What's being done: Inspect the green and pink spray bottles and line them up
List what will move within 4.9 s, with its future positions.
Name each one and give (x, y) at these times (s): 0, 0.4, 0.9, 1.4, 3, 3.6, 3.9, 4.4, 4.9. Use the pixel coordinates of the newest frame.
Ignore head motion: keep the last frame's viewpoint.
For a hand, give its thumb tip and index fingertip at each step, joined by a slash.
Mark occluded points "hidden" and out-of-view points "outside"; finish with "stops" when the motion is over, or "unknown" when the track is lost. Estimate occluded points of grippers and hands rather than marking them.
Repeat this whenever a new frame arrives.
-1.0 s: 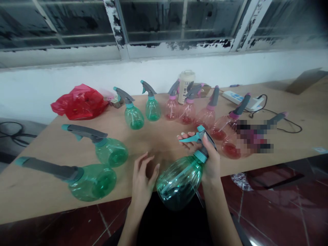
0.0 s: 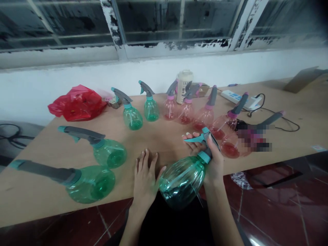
green spray bottle: (188, 175) (184, 184) (183, 176) (185, 183) (177, 164) (172, 166) (171, 166) (164, 163) (146, 138)
left hand: (162, 168)/(157, 155) (163, 167)/(157, 155) (161, 168)/(156, 155) (162, 167)/(156, 155) (177, 195)/(159, 160) (171, 190)/(154, 158) (169, 191)/(152, 158) (164, 187)/(147, 158) (151, 174)/(138, 160)
right hand: (208, 136)/(196, 136) (200, 141)/(194, 148) (205, 137)/(191, 137) (203, 142)/(192, 146) unknown

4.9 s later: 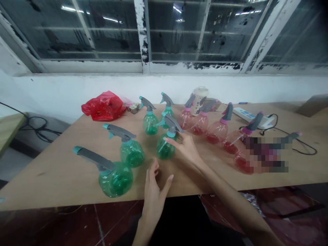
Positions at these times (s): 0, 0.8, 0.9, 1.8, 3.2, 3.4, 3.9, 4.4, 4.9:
green spray bottle: (167, 141) (146, 133) stops
green spray bottle: (150, 120) (150, 120) (150, 120) (151, 116) (208, 173) (207, 174) (197, 187) (194, 187) (197, 186)
left hand: (170, 176)/(157, 160) (167, 177)/(167, 170) (167, 177)/(167, 170) (170, 152)/(157, 140) (210, 209)/(191, 164) (193, 197)/(185, 162) (169, 160)/(171, 163) (172, 163)/(174, 165) (175, 167)/(174, 165)
right hand: (166, 140)/(167, 134) (146, 133)/(150, 123) (153, 129)/(156, 121) (147, 114)/(150, 112) (220, 144)/(216, 137) (217, 150)/(217, 136) (210, 147)/(205, 149) (207, 147)/(198, 141) (214, 147)/(209, 149)

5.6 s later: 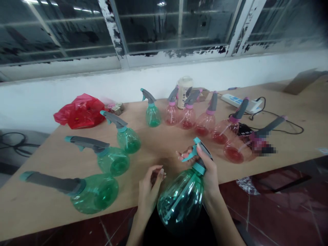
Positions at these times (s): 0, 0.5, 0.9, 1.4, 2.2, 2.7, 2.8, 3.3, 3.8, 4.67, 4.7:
green spray bottle: (184, 192) (181, 189) (183, 195) (184, 188) (181, 153) (168, 154) (167, 153) (162, 136) (144, 124) (141, 123) (141, 123)
left hand: (162, 171)/(162, 169) (163, 171)/(162, 169) (162, 172)/(162, 169) (163, 172)/(162, 169) (160, 172)/(159, 167) (175, 172)/(155, 152) (175, 169)/(158, 152) (165, 166)/(154, 153) (161, 170)/(160, 164) stops
right hand: (197, 146)/(190, 152) (195, 146)/(185, 144) (197, 147)/(188, 154) (205, 143)/(189, 144) (175, 131)/(172, 129) (154, 149)/(156, 131) (157, 154)/(159, 135) (160, 145)/(165, 131) (140, 130)/(149, 118) (147, 106)/(155, 101) (147, 106)/(154, 102)

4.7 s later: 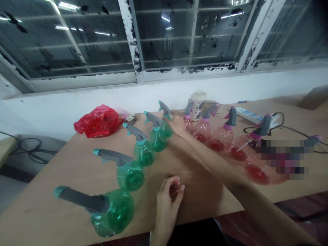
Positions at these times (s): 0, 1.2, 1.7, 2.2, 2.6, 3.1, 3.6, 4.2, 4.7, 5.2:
green spray bottle: (167, 123) (212, 182) (232, 204) (227, 218) (223, 221) (217, 214) (216, 219) (219, 220) (217, 216) (216, 218)
left hand: (181, 186)/(180, 180) (212, 216)/(188, 179) (218, 240)/(199, 195) (178, 184)/(172, 177) (179, 185)/(174, 180) (179, 187)/(175, 181) stops
right hand: (164, 117)/(170, 113) (224, 162)/(218, 159) (239, 162)/(232, 149) (228, 164)/(224, 167) (224, 170)/(211, 158) (221, 165)/(214, 165) (217, 170)/(206, 166) (221, 168)/(215, 169) (222, 166)/(212, 163) (222, 169)/(213, 167)

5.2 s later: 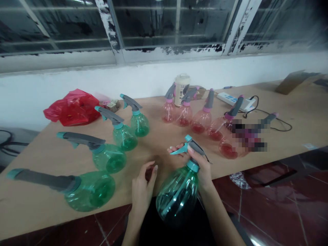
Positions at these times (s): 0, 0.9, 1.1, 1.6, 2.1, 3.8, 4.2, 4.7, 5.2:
green spray bottle: (180, 189) (185, 183) (183, 176) (168, 170) (165, 167) (153, 110) stops
pink spray bottle: (169, 107) (169, 107) (169, 107) (169, 107) (169, 107) (169, 107) (169, 106) (174, 95) (175, 83)
left hand: (156, 168)/(154, 164) (156, 168)/(155, 164) (152, 168)/(155, 165) (170, 195)/(160, 162) (168, 191)/(154, 159) (162, 180)/(159, 165) (161, 177)/(158, 164) (160, 176)/(158, 164) (159, 174)/(154, 164)
right hand: (189, 148)/(182, 146) (199, 139)/(191, 142) (194, 135)/(185, 137) (158, 143)/(154, 137) (166, 182)/(169, 159) (151, 117)/(161, 107) (174, 90)/(171, 81) (177, 85)/(181, 82) (198, 20)/(203, 51)

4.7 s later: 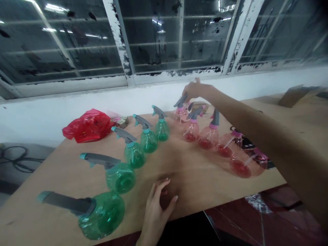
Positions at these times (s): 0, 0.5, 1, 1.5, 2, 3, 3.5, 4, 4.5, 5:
pink spray bottle: (181, 111) (185, 104) (178, 176) (178, 177) (181, 180) (186, 225) (185, 231) (185, 227) (184, 226) (183, 225)
left hand: (173, 196)/(170, 182) (172, 195)/(167, 183) (184, 189)/(169, 165) (186, 176)/(173, 161) (193, 166)/(191, 153) (167, 171)/(182, 170) (167, 170)/(172, 178) (162, 169)/(177, 172) (162, 173)/(170, 175) (161, 173)/(171, 171)
right hand: (184, 103)/(187, 100) (207, 63)/(209, 80) (185, 163)/(182, 162) (213, 164)/(199, 134) (204, 178)/(198, 172) (199, 175)/(197, 167) (193, 179)/(195, 165) stops

